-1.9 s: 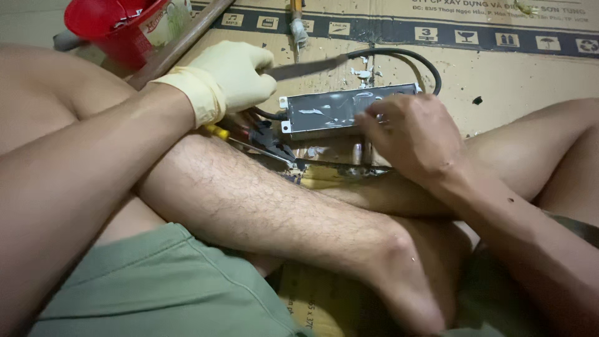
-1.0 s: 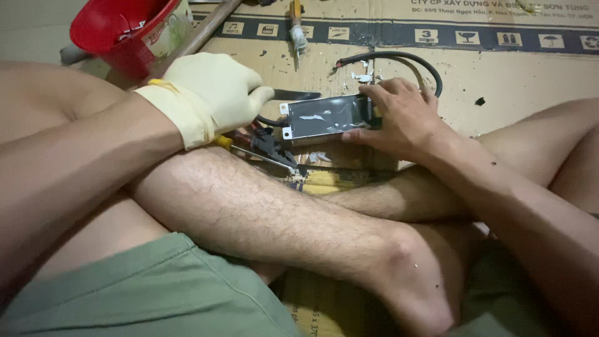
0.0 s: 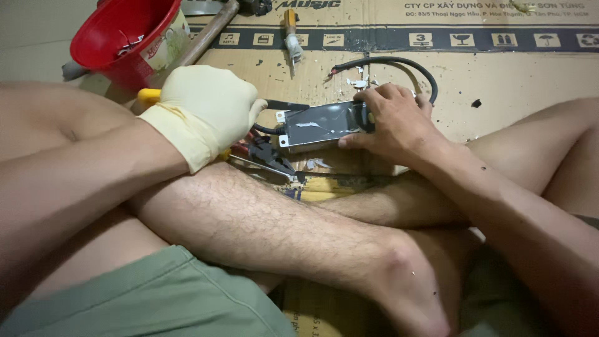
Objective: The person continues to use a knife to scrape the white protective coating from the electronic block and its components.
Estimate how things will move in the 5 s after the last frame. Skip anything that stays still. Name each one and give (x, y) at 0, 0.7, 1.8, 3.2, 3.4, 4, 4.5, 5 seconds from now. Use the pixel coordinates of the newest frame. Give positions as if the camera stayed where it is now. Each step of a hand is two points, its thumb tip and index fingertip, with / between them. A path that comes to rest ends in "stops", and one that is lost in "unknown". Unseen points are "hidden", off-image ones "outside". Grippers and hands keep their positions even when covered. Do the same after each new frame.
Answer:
yellow-handled knife: (273, 105) (277, 89) (310, 92) hidden hidden (311, 96) hidden hidden
electronic block with black cables: (341, 123) (341, 117) (351, 91) (355, 91) (356, 90) (351, 88) (354, 88) (358, 90)
left hand: (255, 104)/(238, 109) (261, 91)/(255, 103) (290, 111)/(287, 113) (299, 118)/(308, 124) (310, 119)/(306, 122) (310, 107)/(293, 124) (314, 110)/(304, 115) (308, 121)/(305, 114)
right hand: (339, 142)/(355, 98) (356, 138)/(355, 94) (354, 79)/(376, 80) (354, 81)/(381, 76) (358, 82)/(393, 70) (340, 84)/(386, 67) (354, 83)/(381, 75) (356, 81)/(379, 78)

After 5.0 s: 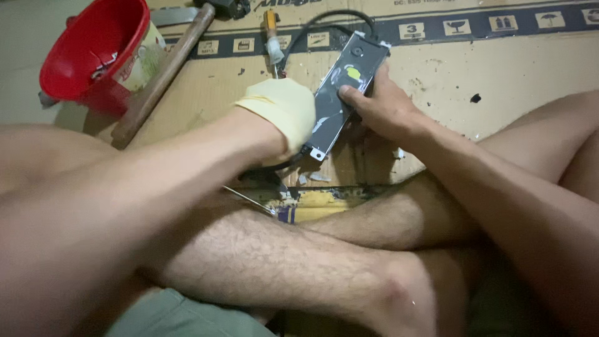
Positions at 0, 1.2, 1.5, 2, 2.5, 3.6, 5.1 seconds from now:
yellow-handled knife: hidden (246, 204) (293, 133) (249, 202) (245, 208) hidden (264, 133)
electronic block with black cables: (343, 95) (331, 110) (325, 109) (332, 108) (328, 107) (330, 97) (326, 108)
left hand: (294, 133)/(291, 125) (301, 136)/(293, 139) (283, 152)/(272, 152) (288, 137)/(289, 130) (290, 131)/(287, 133) (314, 128)/(314, 131) (284, 130)/(296, 136)
right hand: (340, 87)/(365, 79) (315, 108)/(331, 91) (320, 106)/(334, 93) (318, 100)/(335, 86) (320, 105)/(338, 91) stops

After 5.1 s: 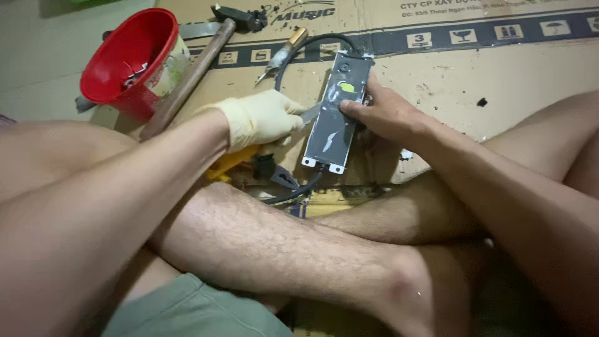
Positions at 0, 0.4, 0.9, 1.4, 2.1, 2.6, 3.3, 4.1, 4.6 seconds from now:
yellow-handled knife: (281, 134) (280, 136) (279, 139) (315, 103) (302, 123) (303, 124) (304, 118) (267, 136) (266, 140)
left hand: (299, 131)/(310, 137) (310, 130)/(308, 129) (297, 130)/(295, 151) (304, 115)/(298, 124) (300, 143)/(303, 135) (295, 144)/(304, 150) (283, 110)/(270, 128) (295, 126)/(309, 131) (303, 121)/(293, 128)
right hand: (335, 107)/(352, 93) (335, 104)/(351, 94) (338, 105)/(355, 93) (339, 97)/(356, 95) (352, 105)/(371, 90) (349, 105)/(369, 88) (347, 106)/(361, 93) (358, 100)/(360, 94) (353, 103)/(354, 102)

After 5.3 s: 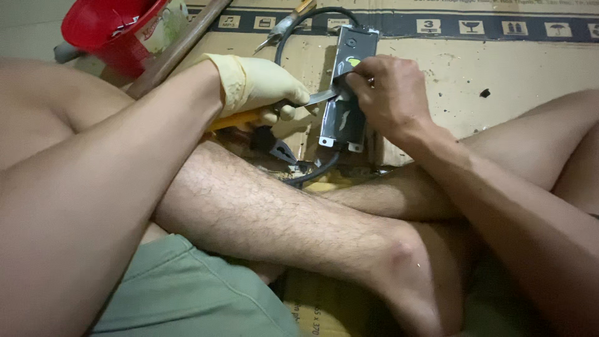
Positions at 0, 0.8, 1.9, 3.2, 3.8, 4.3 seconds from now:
yellow-handled knife: (276, 110) (274, 99) (258, 60) (319, 75) (313, 114) (301, 120)
left hand: (307, 99)/(294, 105) (305, 85)/(312, 100) outside/(329, 9) (299, 80)/(289, 97) (293, 141)/(277, 149) (283, 127)/(273, 128)
right hand: (349, 74)/(355, 80) (389, 38)/(382, 57) (380, 76)/(377, 85) (356, 93)/(372, 97) (359, 92)/(370, 110) (341, 94)/(348, 116)

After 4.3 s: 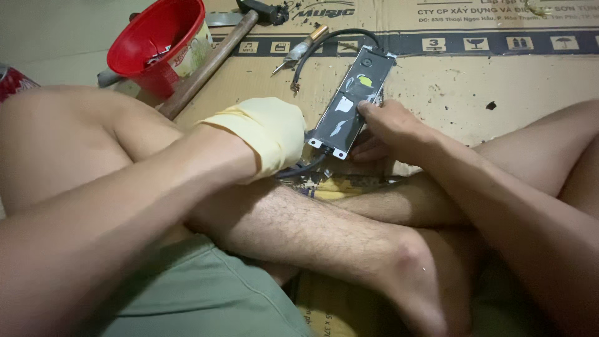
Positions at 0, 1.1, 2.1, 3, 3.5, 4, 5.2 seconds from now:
yellow-handled knife: (308, 134) (300, 122) (302, 110) (267, 69) (243, 83) (251, 105) (209, 105)
electronic block with black cables: (354, 101) (352, 94) (353, 92) (351, 86) (348, 88) (362, 73) (370, 69)
orange-handled screwdriver with white wrapping: (299, 51) (299, 51) (299, 51) (299, 51) (299, 51) (299, 51) (289, 41)
left hand: (292, 140)/(283, 141) (289, 140)/(290, 147) (283, 109)/(300, 123) (250, 83)/(268, 73) (222, 104)/(245, 89) (251, 85)/(252, 92) (290, 59)/(268, 57)
right hand: (345, 109)/(353, 129) (351, 95)/(353, 109) (362, 90)/(371, 104) (327, 108)/(355, 132) (331, 132)/(369, 88) (385, 112)/(390, 70) (360, 119)/(370, 93)

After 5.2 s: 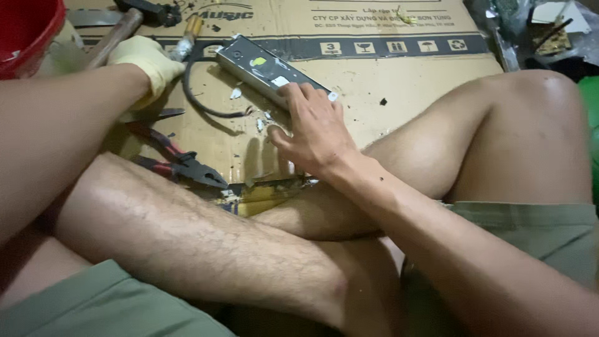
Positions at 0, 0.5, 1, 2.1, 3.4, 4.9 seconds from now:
electronic block with black cables: (274, 78) (273, 79) (268, 84) (268, 84) (280, 64) (329, 70)
orange-handled screwdriver with white wrapping: (184, 47) (159, 46) hidden (243, 98) (227, 125) (217, 67)
paintbrush with orange handle: (98, 161) (98, 161) (98, 161) (98, 161) (98, 161) (169, 134)
left hand: (189, 67)/(163, 65) (163, 55)/(165, 71) (218, 122)/(226, 147) (257, 93)/(256, 102) (231, 140)/(227, 144) (209, 111)/(174, 88)
right hand: (272, 128)/(278, 101) (272, 142)/(282, 116) (217, 167)/(210, 110) (255, 141)/(271, 74) (293, 103)/(304, 47) (293, 107)/(297, 112)

